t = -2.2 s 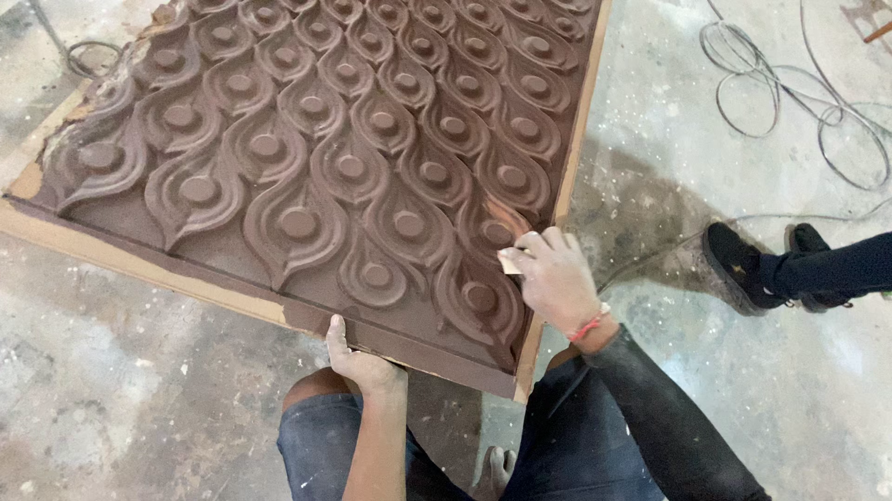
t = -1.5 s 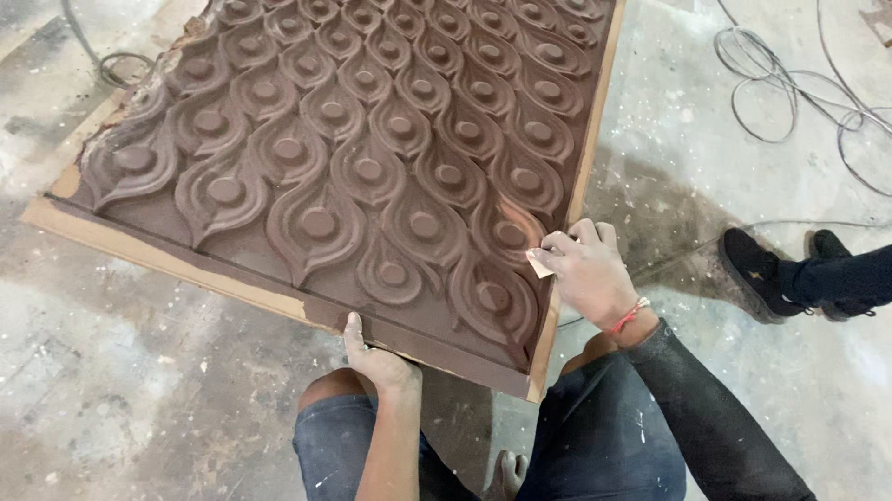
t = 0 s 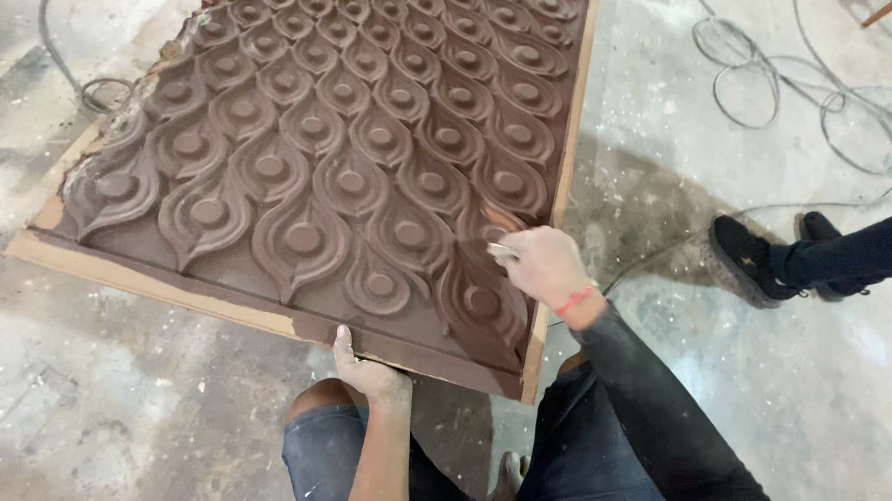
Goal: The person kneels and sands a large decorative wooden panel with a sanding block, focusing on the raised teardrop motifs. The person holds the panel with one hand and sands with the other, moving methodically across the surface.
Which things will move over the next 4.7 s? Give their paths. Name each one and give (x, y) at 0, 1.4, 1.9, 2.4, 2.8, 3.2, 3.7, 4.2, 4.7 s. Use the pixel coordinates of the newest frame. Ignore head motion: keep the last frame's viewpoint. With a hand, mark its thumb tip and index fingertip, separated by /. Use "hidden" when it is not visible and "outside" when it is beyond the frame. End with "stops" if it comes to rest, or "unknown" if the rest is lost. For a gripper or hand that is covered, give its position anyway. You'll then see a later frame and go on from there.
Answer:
folded cream sandpaper: (502, 252) (492, 245) (496, 246) (493, 219) (495, 225) (493, 244) (502, 255) (514, 268) (526, 263)
right hand: (499, 257)/(495, 255) (485, 245)/(496, 230) (480, 236)/(495, 228) (481, 220)/(496, 215) (483, 221)/(498, 211) (482, 236)/(493, 226) (503, 254)/(519, 257) (518, 268)/(510, 270) (528, 266)/(544, 268)

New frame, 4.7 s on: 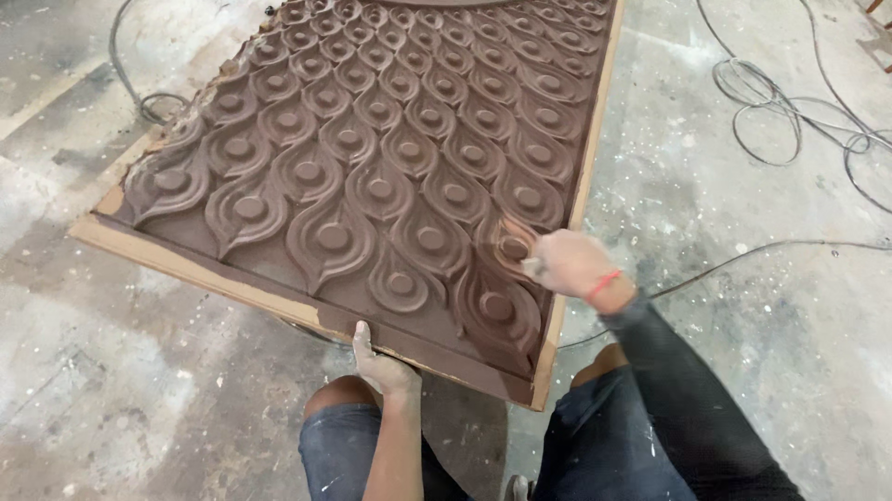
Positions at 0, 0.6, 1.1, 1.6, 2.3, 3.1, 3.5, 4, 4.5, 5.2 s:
folded cream sandpaper: (532, 266) (535, 264) (528, 275) (502, 240) (518, 235) (512, 218) (507, 221) (508, 219) (514, 228) (502, 212)
right hand: (534, 268)/(550, 270) (543, 264)/(528, 267) (543, 276)/(528, 267) (512, 253)/(505, 241) (498, 232)/(509, 221) (502, 208)/(510, 208) (495, 211)/(507, 212) (494, 215)/(504, 201) (496, 212)/(501, 193) (483, 199)/(504, 189)

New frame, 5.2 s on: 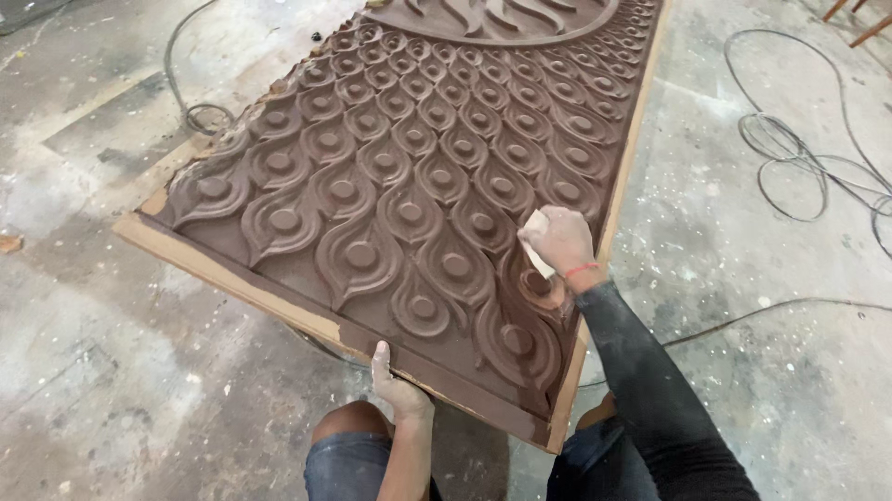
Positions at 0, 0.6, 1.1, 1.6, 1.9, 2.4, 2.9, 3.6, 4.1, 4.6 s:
folded cream sandpaper: (537, 244) (522, 233) (515, 261) (526, 246) (521, 250) (531, 289) (563, 309) (553, 304) (566, 305) (555, 298)
right hand: (519, 229)/(540, 222) (521, 244)/(521, 242) (518, 263)/(518, 258) (530, 256)/(526, 256) (527, 252)/(519, 254) (536, 289)/(532, 289) (538, 285)/(547, 286) (528, 288)/(535, 272) (550, 286)/(552, 286) (541, 293)/(548, 282)

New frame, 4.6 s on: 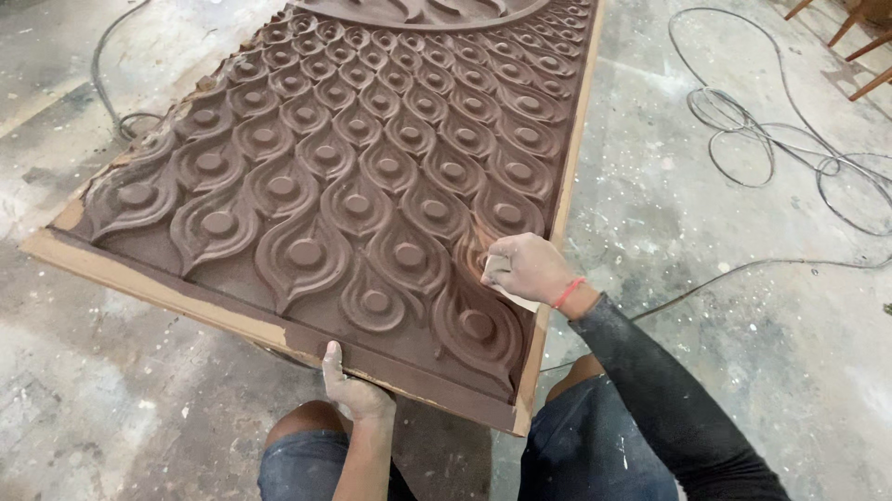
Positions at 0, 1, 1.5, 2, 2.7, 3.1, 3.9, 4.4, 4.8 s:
folded cream sandpaper: (505, 281) (531, 266) (537, 295) (537, 285) (542, 266) (531, 254) (498, 238) (491, 237) (490, 235)
right hand: (490, 277)/(496, 265) (540, 270)/(539, 256) (551, 300)/(528, 285) (542, 292)/(524, 287) (544, 277)/(529, 271) (541, 261)/(525, 255) (508, 257)/(493, 238) (505, 254)/(488, 237) (501, 249)/(481, 229)

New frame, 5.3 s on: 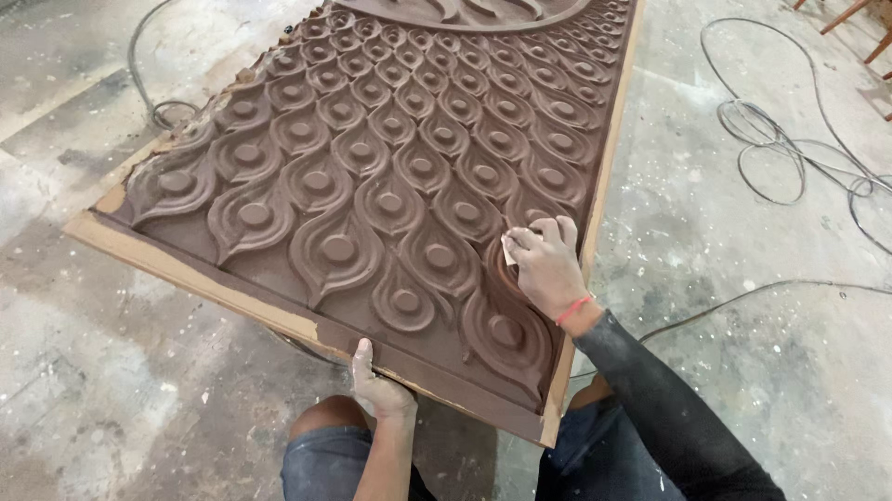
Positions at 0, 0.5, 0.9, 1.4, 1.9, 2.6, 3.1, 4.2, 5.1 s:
folded cream sandpaper: (510, 249) (514, 259) (513, 252) (504, 247) (516, 254) (510, 239) (512, 282) (526, 291) (555, 286)
right hand: (516, 257)/(504, 242) (517, 257)/(507, 250) (512, 256)/(507, 249) (507, 252)/(509, 253) (523, 258)/(512, 255) (499, 205)/(511, 222) (492, 254)/(506, 253) (506, 274)/(509, 276) (538, 275)/(539, 269)

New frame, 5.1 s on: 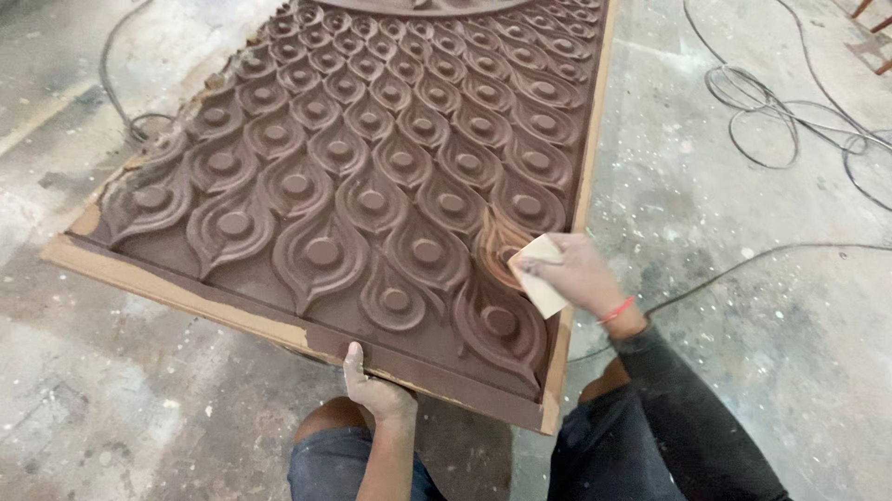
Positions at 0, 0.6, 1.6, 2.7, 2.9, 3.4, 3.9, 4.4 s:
folded cream sandpaper: (539, 274) (507, 254) (515, 241) (521, 241) (543, 246) (553, 283) (525, 282) (511, 272)
right hand: (522, 264)/(523, 259) (492, 247)/(506, 240) (503, 236)/(517, 228) (503, 228)/(519, 219) (527, 248)/(531, 235) (530, 276)/(540, 263) (494, 254)/(512, 258) (498, 253)/(512, 248)

